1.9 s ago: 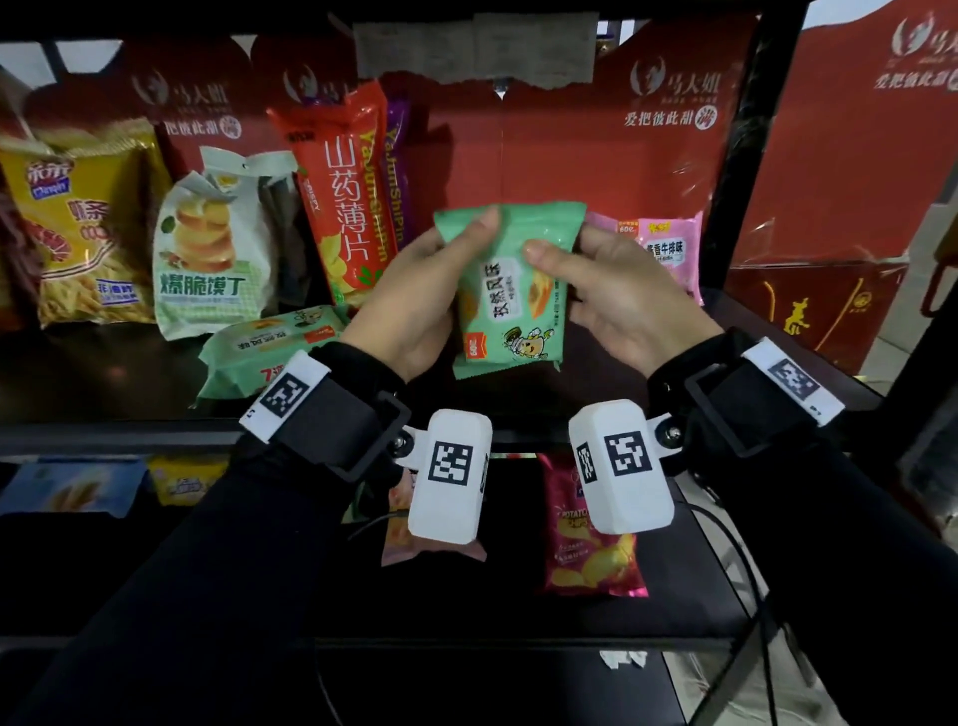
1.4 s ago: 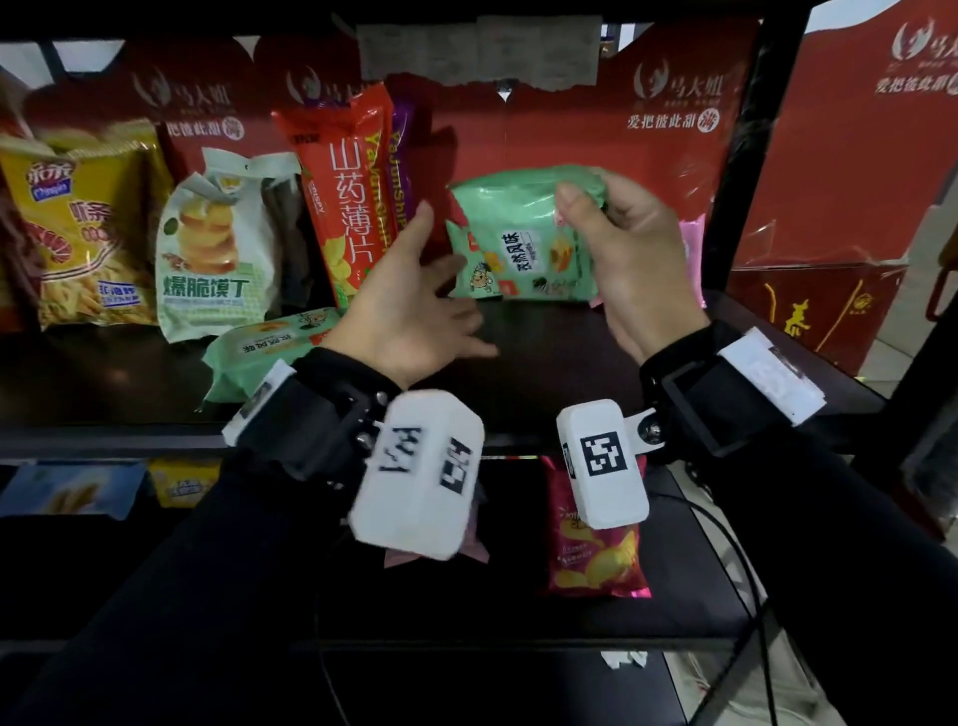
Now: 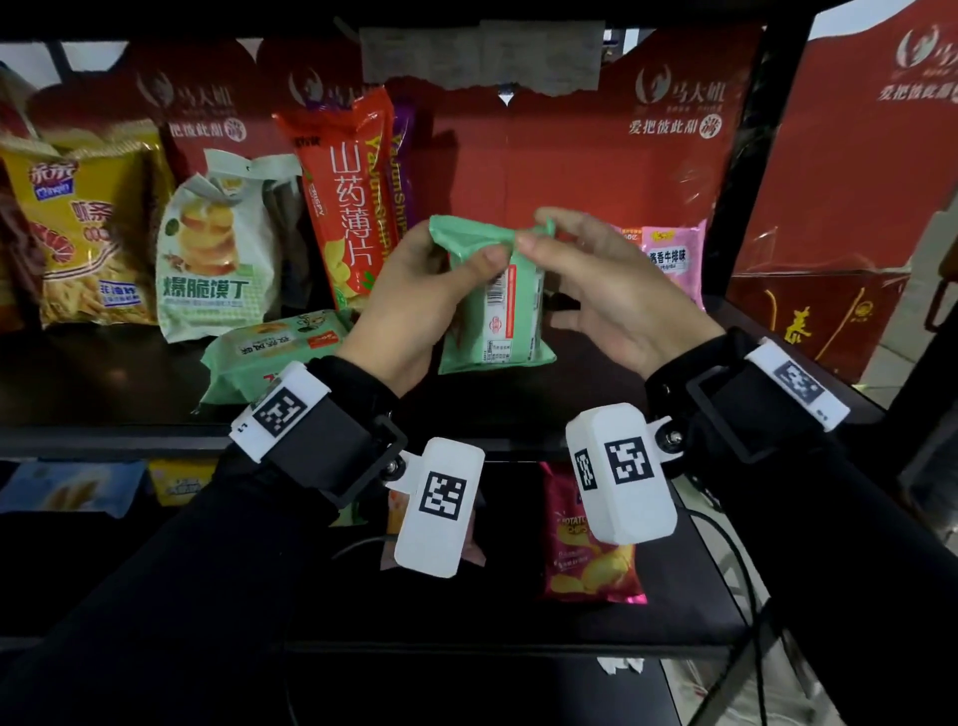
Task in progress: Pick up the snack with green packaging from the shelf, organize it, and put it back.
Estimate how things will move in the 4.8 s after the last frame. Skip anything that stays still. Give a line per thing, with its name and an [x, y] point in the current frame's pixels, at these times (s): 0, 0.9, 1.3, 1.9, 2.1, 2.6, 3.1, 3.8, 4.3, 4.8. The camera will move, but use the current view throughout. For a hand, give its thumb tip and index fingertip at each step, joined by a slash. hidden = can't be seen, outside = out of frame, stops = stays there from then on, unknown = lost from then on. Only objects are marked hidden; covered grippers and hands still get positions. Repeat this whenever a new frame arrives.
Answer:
green cumin-flavor snack pack: [494, 296] [505, 275] [537, 282] [542, 285] [566, 263] [562, 287] [563, 277] [544, 265] [543, 293] [558, 290]
left hand: [502, 249]/[492, 235] [469, 204]/[477, 205] [515, 232]/[515, 234] [496, 222]/[515, 223] [423, 220]/[468, 216] [524, 246]/[523, 237] [530, 230]/[510, 202] [481, 218]/[510, 250] [466, 188]/[510, 258] [481, 220]/[494, 273]
right hand: [509, 244]/[515, 224] [509, 215]/[516, 216] [513, 298]/[533, 218] [604, 237]/[570, 236] [652, 235]/[607, 234] [616, 224]/[572, 221] [606, 228]/[583, 256] [576, 258]/[563, 250] [600, 218]/[588, 293] [642, 219]/[588, 283]

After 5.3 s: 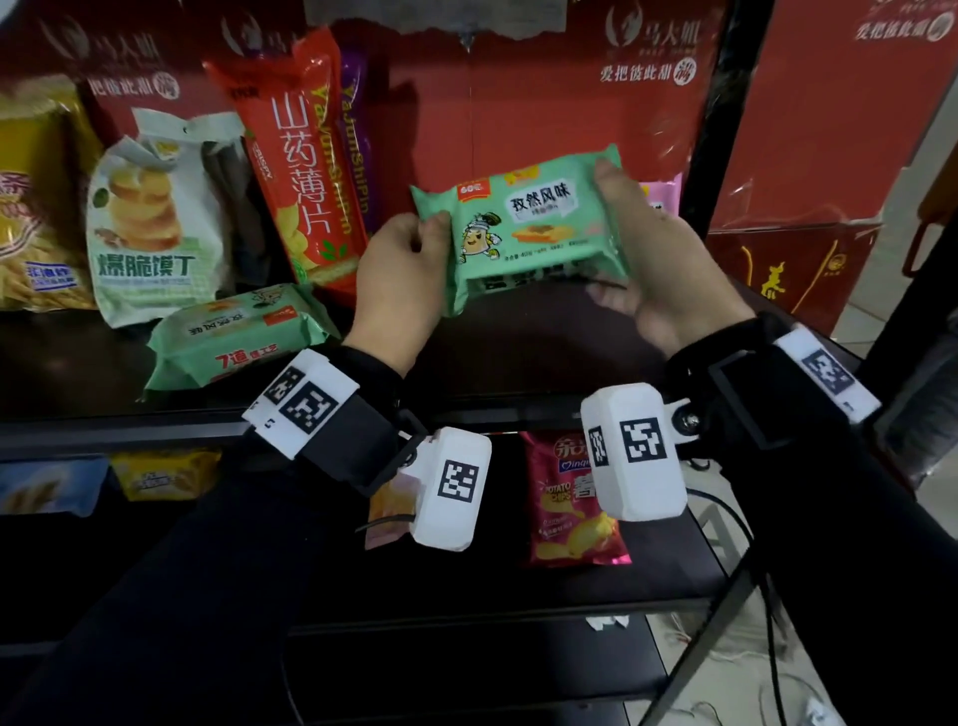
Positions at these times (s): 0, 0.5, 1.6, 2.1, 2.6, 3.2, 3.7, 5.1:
green cumin-flavor snack pack: [525, 228] [500, 239] [207, 290] stops
green cumin-flavor snack pack: [475, 213] [475, 213] [475, 213] [491, 221] [489, 191] [548, 246] [503, 248] [538, 254]
left hand: [441, 207]/[435, 253] [460, 239]/[414, 221] [397, 199]/[394, 182] [487, 228]/[461, 236] [495, 186]/[455, 197] [478, 260]/[483, 270] [488, 263]/[494, 265] [498, 185]/[507, 191]
right hand: [588, 168]/[564, 213] [555, 209]/[538, 225] [494, 335]/[493, 330] [548, 331]/[550, 323] [548, 333]/[553, 319] [541, 230]/[526, 223] [511, 297]/[511, 258] [553, 174]/[544, 167]

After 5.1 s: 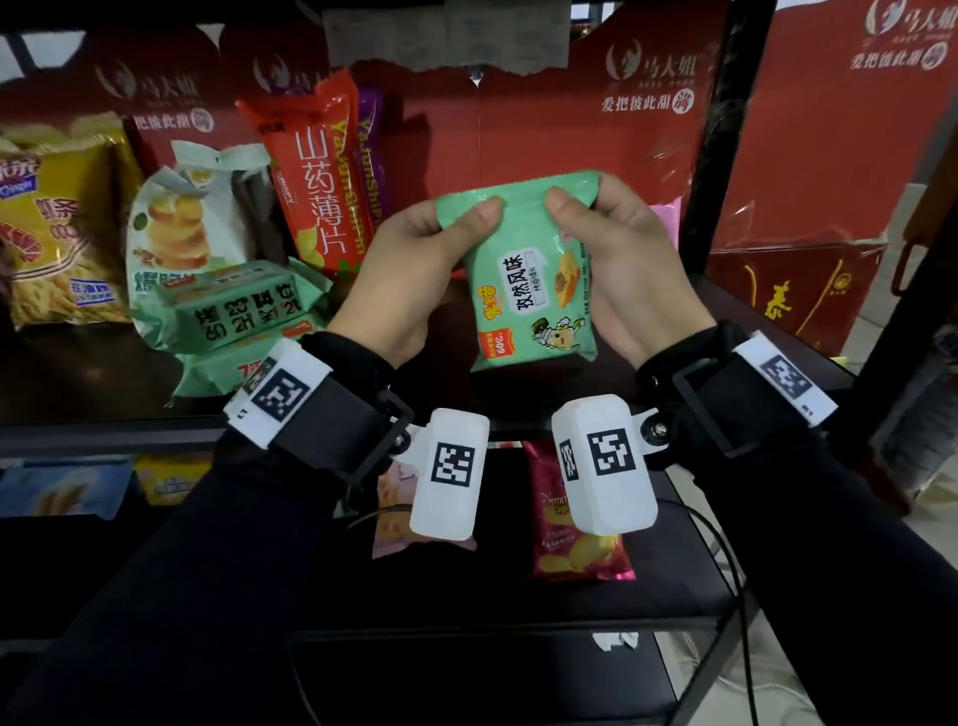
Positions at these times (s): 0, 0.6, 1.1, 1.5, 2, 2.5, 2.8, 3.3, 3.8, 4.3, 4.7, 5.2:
green cumin-flavor snack pack: [524, 274] [518, 257] [531, 239] [530, 254] [528, 248] [531, 251] [534, 264] [509, 273] [507, 270] [503, 262] [516, 270] [484, 202]
left hand: [498, 211]/[506, 216] [513, 236]/[513, 229] [522, 275]/[514, 264] [517, 310]/[505, 272] [474, 281]/[476, 243] [478, 264]/[479, 228] [459, 250]/[454, 268] [423, 269]/[454, 267] [440, 282]/[464, 274] [453, 244]/[457, 258] [480, 272]/[475, 257] [460, 207]/[448, 199]
right hand: [548, 200]/[540, 194] [557, 191]/[532, 204] [546, 242]/[536, 241] [525, 291]/[533, 265] [552, 287]/[559, 219] [581, 214]/[559, 207] [563, 235]/[544, 253] [564, 249]/[550, 264] [569, 231]/[555, 274] [553, 267]/[551, 263] [567, 266]/[575, 264] [572, 327]/[575, 322]

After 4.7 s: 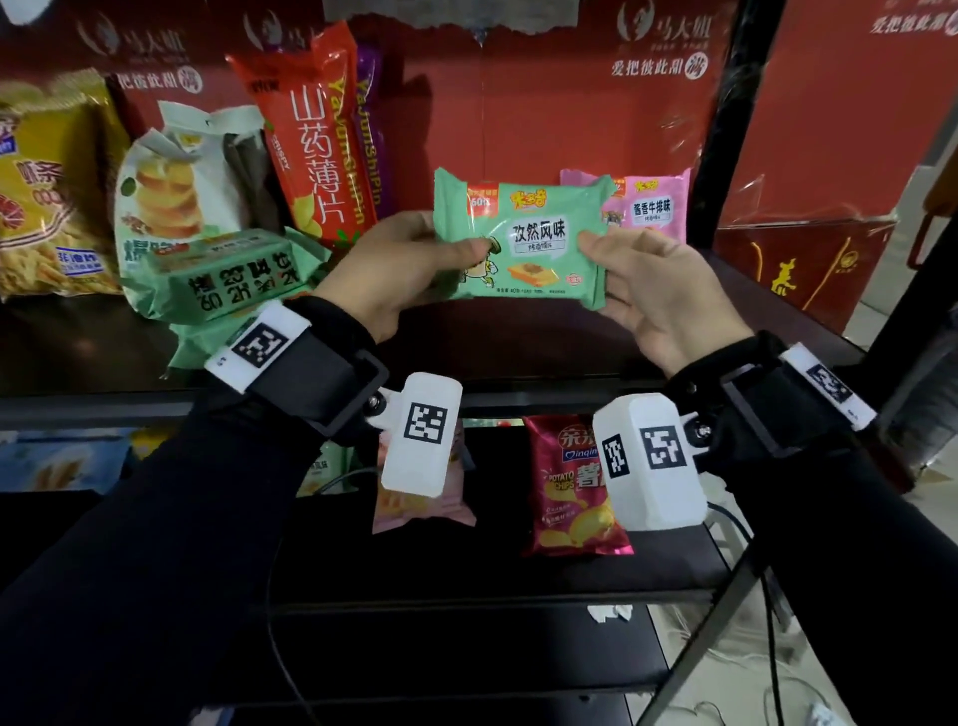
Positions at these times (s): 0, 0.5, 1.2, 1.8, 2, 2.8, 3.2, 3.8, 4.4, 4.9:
green cumin-flavor snack pack: [228, 274] [228, 274] [228, 274] [228, 274] [228, 274] [159, 210] [494, 165] [489, 225] [496, 226] [497, 243]
green cumin-flavor snack pack: [522, 240] [488, 171] [490, 222] [494, 235] [494, 235] [494, 235] [494, 235] hidden hidden hidden
left hand: [485, 242]/[480, 227] [462, 176]/[450, 168] [465, 234]/[440, 235] [124, 134]/[106, 129] [175, 221]/[101, 255] [115, 193]/[63, 206] [459, 171]/[437, 154] [468, 246]/[432, 242] [480, 256]/[431, 241] [249, 152]/[183, 150]
right hand: [575, 236]/[584, 234] [577, 302]/[581, 296] [581, 306]/[576, 305] [533, 312]/[534, 310] [491, 316]/[493, 315] [489, 315]/[496, 316] [573, 310]/[583, 315] [570, 308]/[578, 317] [573, 308]/[578, 319] [519, 313]/[526, 317]

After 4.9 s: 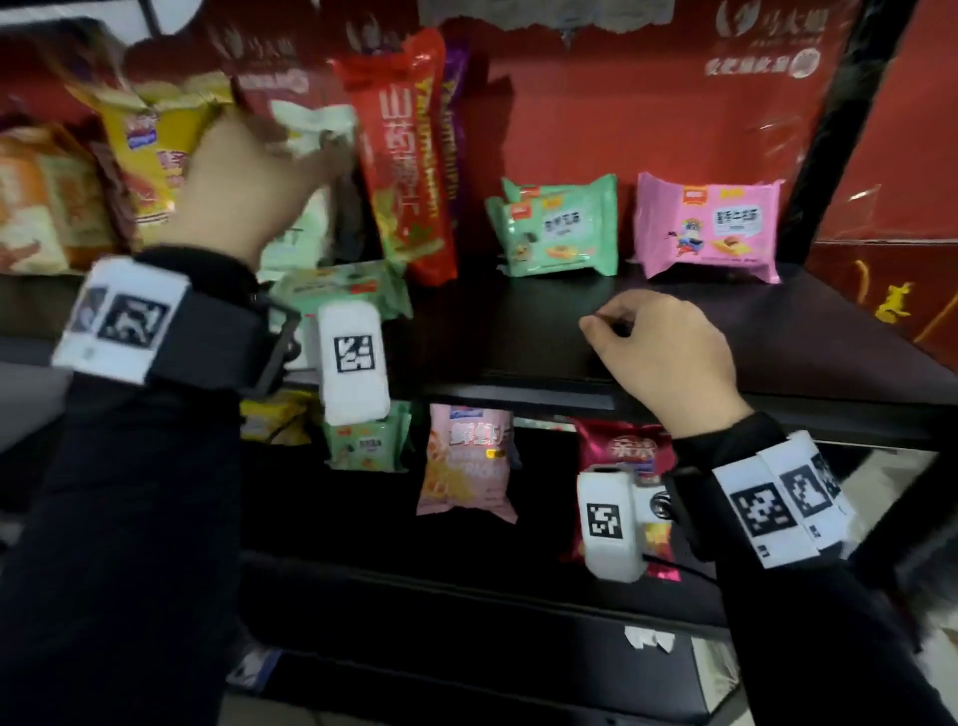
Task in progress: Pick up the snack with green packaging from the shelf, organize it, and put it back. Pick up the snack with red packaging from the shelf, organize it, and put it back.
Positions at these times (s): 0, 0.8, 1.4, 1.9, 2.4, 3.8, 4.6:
green cumin-flavor snack pack: [341, 292] [519, 183] [568, 235] [567, 234] [572, 224] [561, 233] [523, 231]
left hand: [347, 145]/[293, 142] [495, 233]/[479, 193] [549, 256]/[511, 239] [543, 248]/[496, 204] [579, 222]/[575, 160] [548, 246]/[511, 231] [371, 184]/[362, 178]
right hand: [583, 313]/[591, 318] [610, 325]/[615, 332] [621, 327]/[621, 332] [623, 326]/[622, 330] [615, 328]/[635, 302] [610, 319]/[611, 318] [514, 285]/[517, 293]

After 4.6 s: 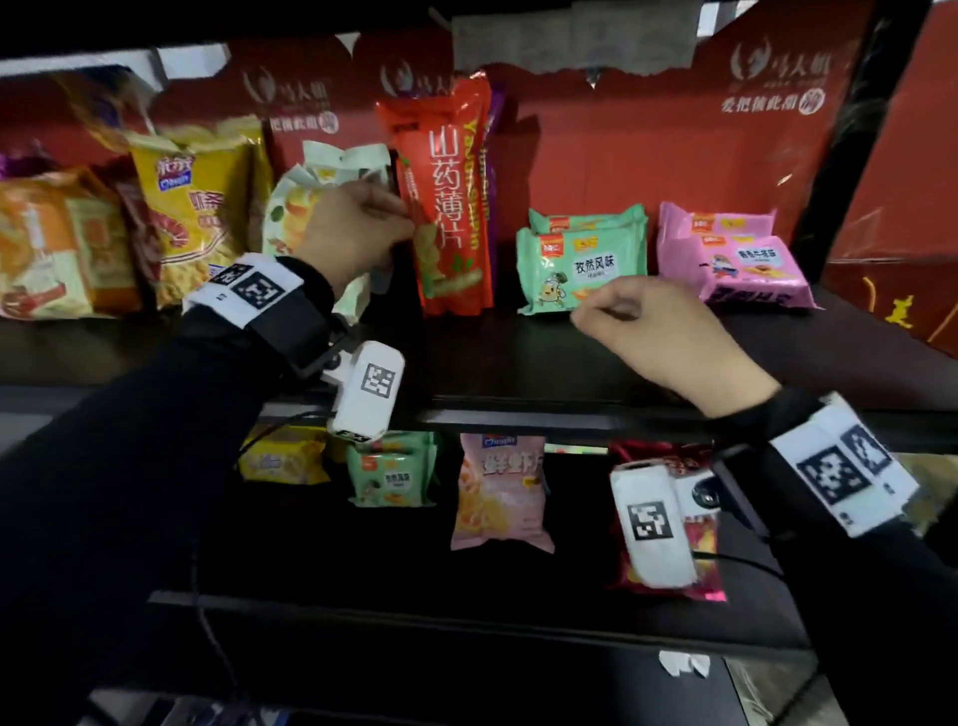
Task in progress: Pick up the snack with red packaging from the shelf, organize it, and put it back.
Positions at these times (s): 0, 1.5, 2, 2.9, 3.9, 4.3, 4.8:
tall red yam chips bag: [445, 198] [404, 150] [419, 172] [418, 192] [381, 156] [430, 161] [434, 209]
left hand: [415, 221]/[408, 216] [407, 181]/[410, 126] [361, 168]/[409, 178] [414, 226]/[405, 138] [368, 150]/[363, 100] [436, 282]/[445, 239] [440, 278]/[463, 239]
right hand: [571, 315]/[571, 322] [388, 242]/[416, 169] [436, 153]/[461, 87] [398, 249]/[427, 147] [469, 124]/[461, 163] [409, 233]/[450, 187] [411, 242]/[420, 207]

